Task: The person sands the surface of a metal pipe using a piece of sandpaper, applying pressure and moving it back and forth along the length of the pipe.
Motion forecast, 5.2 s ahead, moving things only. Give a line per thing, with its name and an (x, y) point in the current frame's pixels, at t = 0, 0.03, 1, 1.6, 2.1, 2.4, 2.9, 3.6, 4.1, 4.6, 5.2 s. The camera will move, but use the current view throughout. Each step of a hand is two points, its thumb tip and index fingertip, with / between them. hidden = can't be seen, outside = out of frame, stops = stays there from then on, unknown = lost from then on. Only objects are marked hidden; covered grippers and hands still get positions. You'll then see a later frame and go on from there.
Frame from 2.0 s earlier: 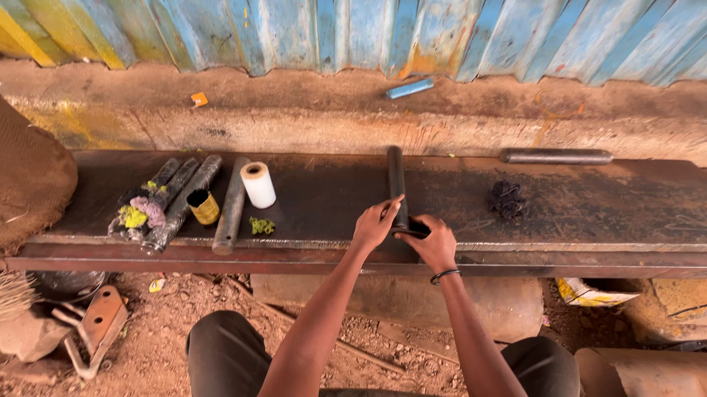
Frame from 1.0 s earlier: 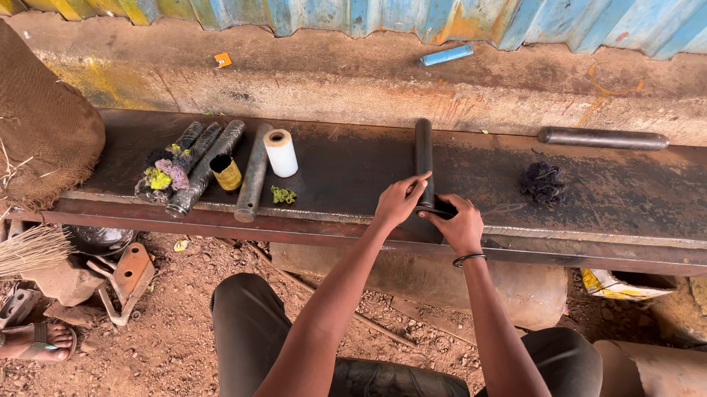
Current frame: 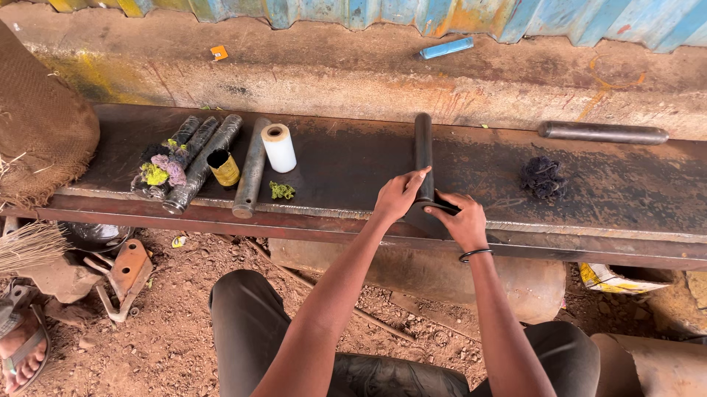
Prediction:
left hand: (422, 173)/(428, 168) (422, 173)/(428, 168) (422, 171)/(427, 169) (420, 181)/(428, 170) (411, 183)/(428, 171) (412, 182)/(427, 170) (421, 183)/(427, 171) (427, 180)/(426, 173) (438, 208)/(427, 167) (429, 201)/(428, 171) (439, 206)/(425, 176)

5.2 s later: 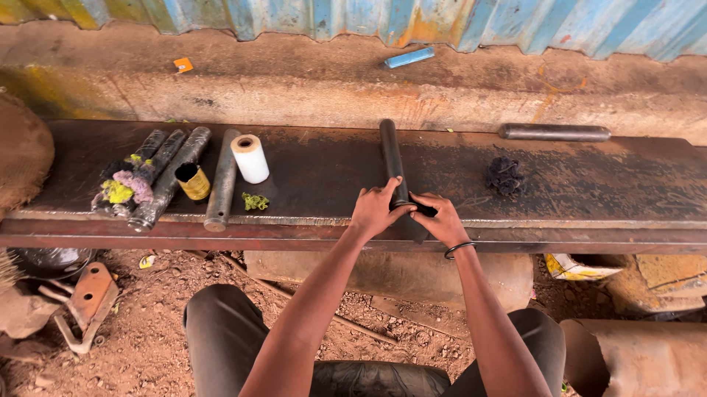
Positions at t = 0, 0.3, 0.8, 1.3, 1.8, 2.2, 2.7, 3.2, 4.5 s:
left hand: (412, 208)/(397, 180) (402, 208)/(405, 187) (412, 209)/(402, 190) (402, 207)/(406, 189) (406, 210)/(401, 189) (412, 206)/(402, 191) (412, 209)/(413, 179) (417, 208)/(414, 191) (412, 209)/(424, 195)
right hand: (412, 215)/(410, 195) (409, 216)/(412, 195) (407, 218)/(408, 197) (408, 217)/(411, 196) (410, 215)/(410, 193) (411, 215)/(412, 192) (416, 209)/(418, 191) (421, 210)/(420, 198) (427, 212)/(422, 200)

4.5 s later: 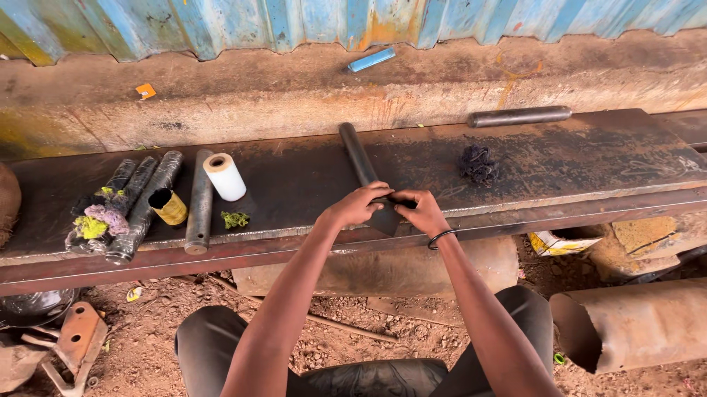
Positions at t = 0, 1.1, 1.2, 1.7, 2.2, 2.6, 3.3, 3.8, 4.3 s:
dark grey sandpaper piece: (390, 213) (390, 211) (393, 210) (388, 212) (391, 212) (388, 213) (397, 190) (393, 192) (400, 192)
left hand: (383, 207)/(393, 192) (384, 209)/(388, 191) (389, 208)/(388, 191) (378, 203)/(386, 187) (385, 206)/(381, 195) (382, 199)/(389, 185) (361, 184)/(367, 171) (361, 193)/(372, 184) (359, 204)/(375, 174)
right hand: (398, 207)/(392, 197) (396, 205)/(390, 194) (396, 205)/(391, 195) (392, 208)/(387, 196) (389, 210)/(385, 200) (388, 210)/(390, 204) (393, 190)/(404, 198) (387, 194)/(404, 201) (396, 188)/(407, 195)

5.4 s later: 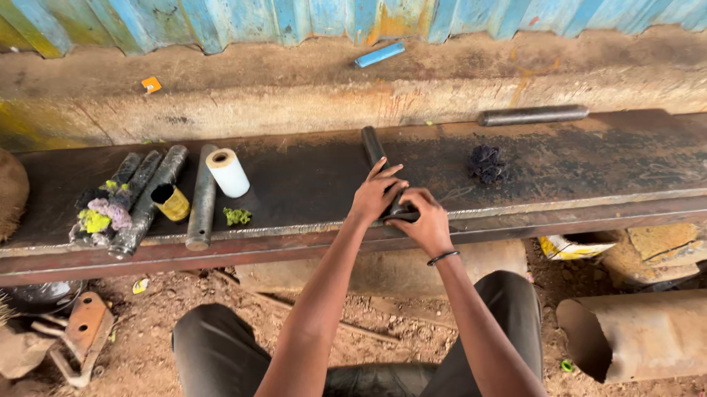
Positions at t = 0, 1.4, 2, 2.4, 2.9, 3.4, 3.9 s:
dark grey sandpaper piece: (404, 213) (399, 214) (399, 219) stops
left hand: (400, 185)/(403, 185) (400, 180)/(400, 181) (386, 187)/(392, 179) (384, 185)/(387, 169) stops
right hand: (389, 221)/(405, 205) (388, 222)/(395, 195) (387, 224)/(392, 199) (380, 223)/(395, 202) (376, 227)/(395, 206) (382, 225)/(396, 205) (382, 222)/(391, 202)

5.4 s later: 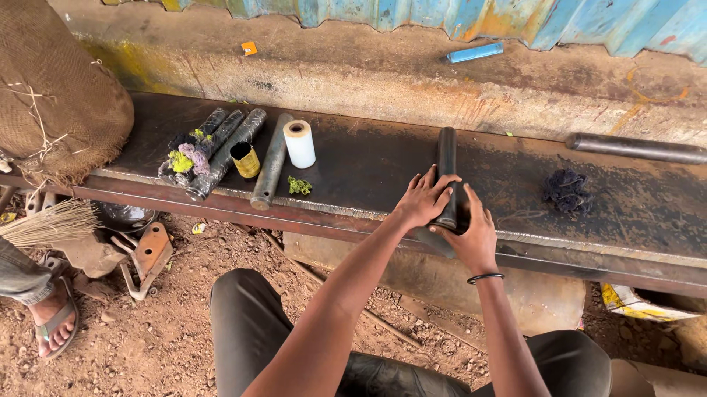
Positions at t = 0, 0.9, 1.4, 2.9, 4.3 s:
right hand: (432, 231)/(467, 189) (440, 225)/(457, 199) (453, 226)/(457, 203) (443, 235)/(452, 205) (446, 228)/(452, 205)

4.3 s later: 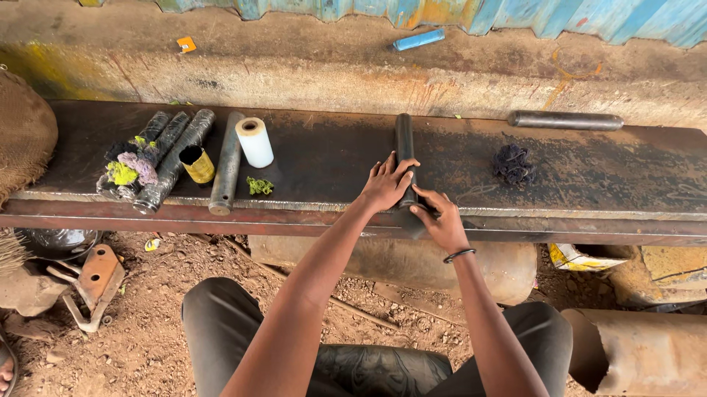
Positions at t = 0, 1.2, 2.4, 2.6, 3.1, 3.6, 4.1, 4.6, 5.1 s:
right hand: (411, 210)/(414, 187) (410, 215)/(414, 186) (413, 211)/(414, 186) (410, 217)/(415, 187) (399, 209)/(417, 189) (412, 214)/(417, 187) (397, 209)/(419, 183) (406, 204)/(417, 187) (398, 212)/(416, 183)

